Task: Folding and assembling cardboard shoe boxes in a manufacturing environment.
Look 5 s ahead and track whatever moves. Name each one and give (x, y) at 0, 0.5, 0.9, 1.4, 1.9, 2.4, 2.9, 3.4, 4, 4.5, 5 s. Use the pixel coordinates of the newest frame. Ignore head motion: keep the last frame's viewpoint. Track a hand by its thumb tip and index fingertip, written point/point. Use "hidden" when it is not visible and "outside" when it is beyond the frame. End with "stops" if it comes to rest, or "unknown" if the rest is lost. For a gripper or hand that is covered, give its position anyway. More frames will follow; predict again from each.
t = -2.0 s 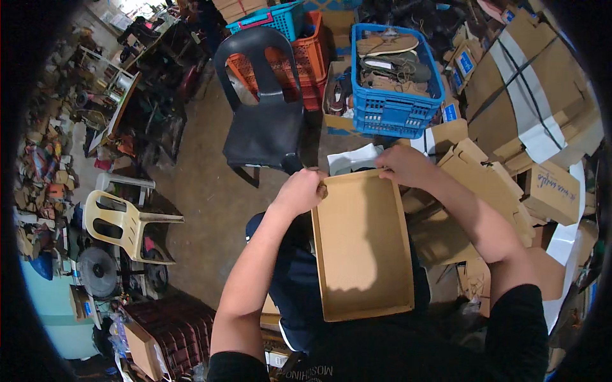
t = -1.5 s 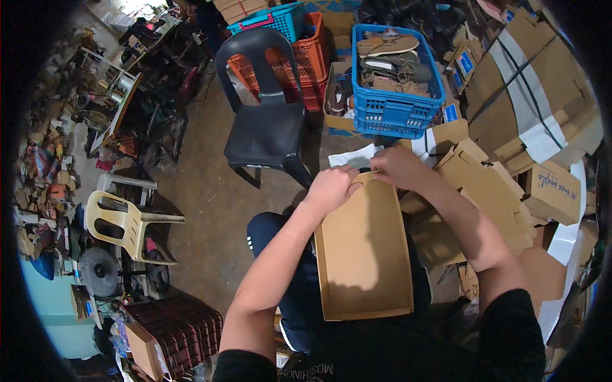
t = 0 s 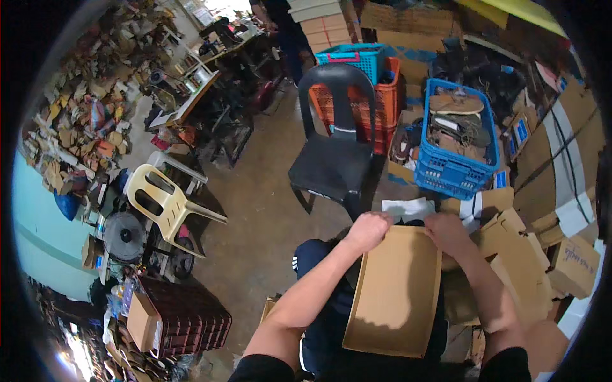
brown cardboard shoe box lid: (396, 289) (398, 284) (401, 286) (403, 265) (371, 237) (388, 262) (388, 263) (387, 259) (363, 238) (317, 277) (336, 263)
deep cardboard shoe box base: (269, 309) (269, 309) (269, 309) (269, 309) (269, 309) (294, 327) (295, 325) (302, 325) (304, 320) (307, 319) (270, 283)
left hand: (383, 230)/(383, 224) (374, 229)/(375, 224) (374, 242)/(373, 234) (364, 273)/(375, 262) (281, 264)/(296, 259) (311, 345)/(316, 349) (310, 344)/(312, 346) (302, 338)/(292, 347) (312, 333)/(306, 347) (325, 336)/(322, 336) (278, 308)/(280, 307)
right hand: (427, 231)/(430, 226) (430, 230)/(431, 225) (441, 231)/(440, 228) (464, 209)/(460, 198) (415, 232)/(410, 219) (429, 255)/(424, 237) (431, 257)/(427, 237) (428, 254)/(424, 235) (394, 222)/(388, 218) (329, 255)/(326, 239) (369, 248)/(360, 228)

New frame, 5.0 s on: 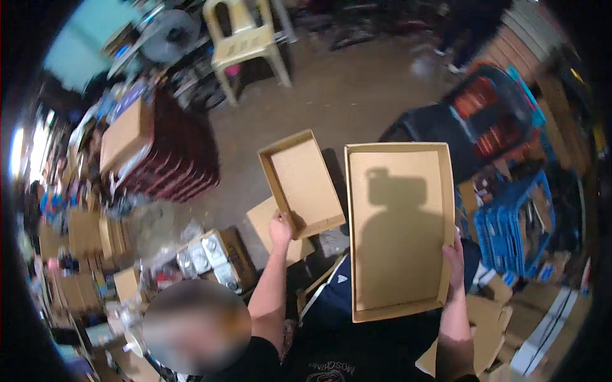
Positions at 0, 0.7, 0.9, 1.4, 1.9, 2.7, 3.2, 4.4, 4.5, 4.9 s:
brown cardboard shoe box lid: (400, 229) (489, 322) (496, 320) (564, 267) (478, 280) (475, 293) (458, 298) stops
deep cardboard shoe box base: (302, 185) (460, 267) (455, 278) (470, 291) (434, 316) (427, 347) (421, 354) hidden hidden hidden
left hand: (283, 211)/(283, 210) (425, 241)/(432, 236) (417, 265)/(431, 255) (433, 270)/(448, 257) (427, 270)/(437, 261) (458, 268)/(466, 245) (462, 249)/(453, 249) (397, 327)/(431, 313) (399, 328)/(431, 315) (406, 321)/(417, 312)
right hand: (443, 247)/(442, 221) (490, 361)/(490, 349) (498, 359)/(497, 346) (553, 299)/(557, 300) (506, 298)/(507, 301) (493, 297)/(514, 290) (506, 293)/(506, 276) (499, 270)/(504, 260) (501, 270)/(505, 260) (499, 281)/(497, 268)

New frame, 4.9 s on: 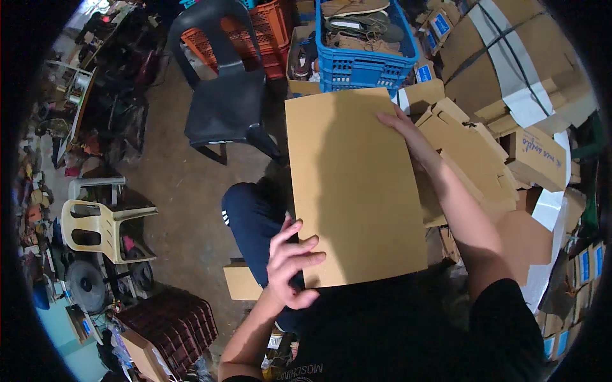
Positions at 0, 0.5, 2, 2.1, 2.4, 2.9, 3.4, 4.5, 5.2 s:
brown cardboard shoe box lid: (354, 186) (349, 189) (345, 165) (346, 166) (349, 168) (236, 192) (215, 287) (243, 291) (243, 291)
left hand: (319, 279)/(322, 259) (303, 210)/(307, 187) (310, 231)/(282, 179) (312, 233)/(287, 181) (328, 245)/(300, 185) (216, 243)/(209, 206) (227, 304)/(231, 287) (255, 281)/(251, 281) (300, 173)/(302, 169)
right hand: (381, 113)/(376, 101) (396, 163)/(390, 140) (401, 211)/(397, 173) (401, 210)/(397, 172) (410, 177)/(406, 148) (303, 158)/(295, 146) (226, 260)/(225, 240) (260, 202)/(250, 198) (412, 198)/(416, 186)

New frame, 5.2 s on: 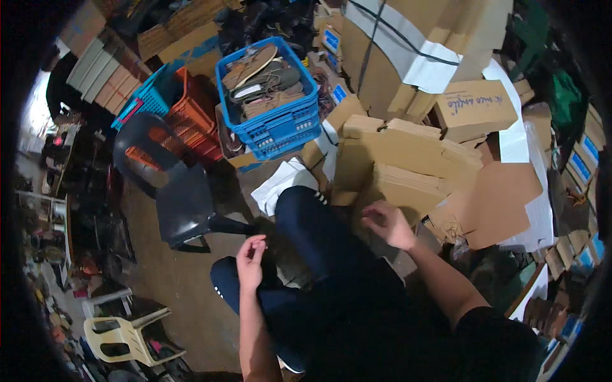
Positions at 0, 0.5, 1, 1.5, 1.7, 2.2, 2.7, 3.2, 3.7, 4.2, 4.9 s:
creased cardboard lid blank: (397, 201) (397, 201) (405, 202) (402, 219) (403, 223) (386, 195) (227, 207) (273, 287) (270, 292) (280, 294) (203, 218)
left hand: (261, 242)/(263, 238) (263, 242)/(265, 240) (252, 224)/(254, 222) (382, 221)/(385, 210) (367, 223)/(368, 220) (322, 189)/(320, 183) (174, 281)/(161, 268) (220, 295)/(205, 293) (241, 269)/(231, 272) (248, 282)/(244, 285) (216, 279)/(206, 273)
right hand: (368, 219)/(367, 207) (405, 215)/(409, 191) (404, 216)/(405, 194) (407, 224)/(409, 214) (423, 232)/(424, 227) (423, 216)/(426, 207) (323, 124)/(326, 110) (288, 227)/(286, 207) (282, 229)/(280, 220) (290, 237)/(287, 233) (282, 205)/(280, 178)

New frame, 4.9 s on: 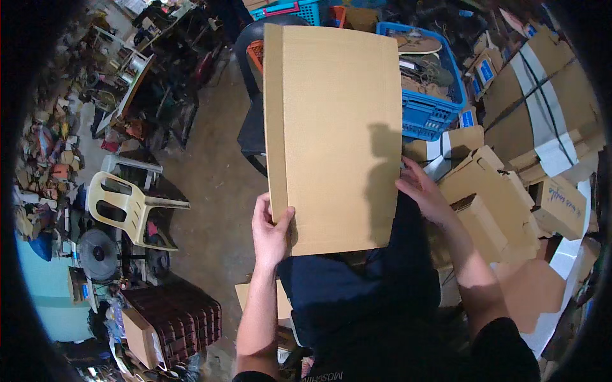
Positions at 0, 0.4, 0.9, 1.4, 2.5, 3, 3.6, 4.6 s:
creased cardboard lid blank: (333, 141) (318, 159) (352, 247) (358, 259) (351, 225) (340, 206) (346, 202) (343, 193)
left hand: (290, 207)/(283, 196) (365, 289)/(364, 272) (311, 210)/(304, 195) (317, 228)/(316, 222) (279, 249)/(292, 230) (303, 277)/(309, 258) (297, 241)/(302, 235) (339, 279)/(329, 249)
right hand: (401, 178)/(405, 154) (388, 135)/(386, 124) (360, 201)/(357, 189) (369, 214)/(364, 211) (421, 226)/(411, 208) (422, 251)/(408, 233) (406, 221)/(401, 217) (395, 241)/(383, 237)

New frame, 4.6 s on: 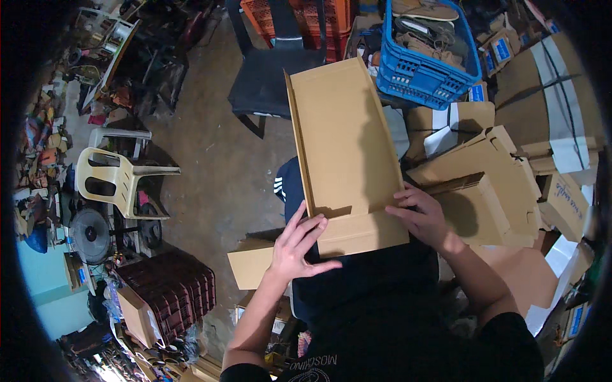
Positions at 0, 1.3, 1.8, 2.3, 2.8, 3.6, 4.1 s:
creased cardboard lid blank: (344, 158) (348, 142) (348, 144) (347, 137) (357, 137) (379, 142) (376, 140)
left hand: (337, 252)/(327, 219) (335, 222)/(338, 213) (330, 228)/(342, 219) (341, 218)/(344, 206) (336, 209)/(340, 201) (343, 189)/(348, 181) (349, 202)/(355, 194)
right hand: (399, 214)/(388, 209) (386, 214)/(385, 203) (393, 224)/(383, 216) (363, 214)/(362, 204) (374, 205)/(371, 195) (405, 192)/(409, 173) (410, 197)/(407, 181)

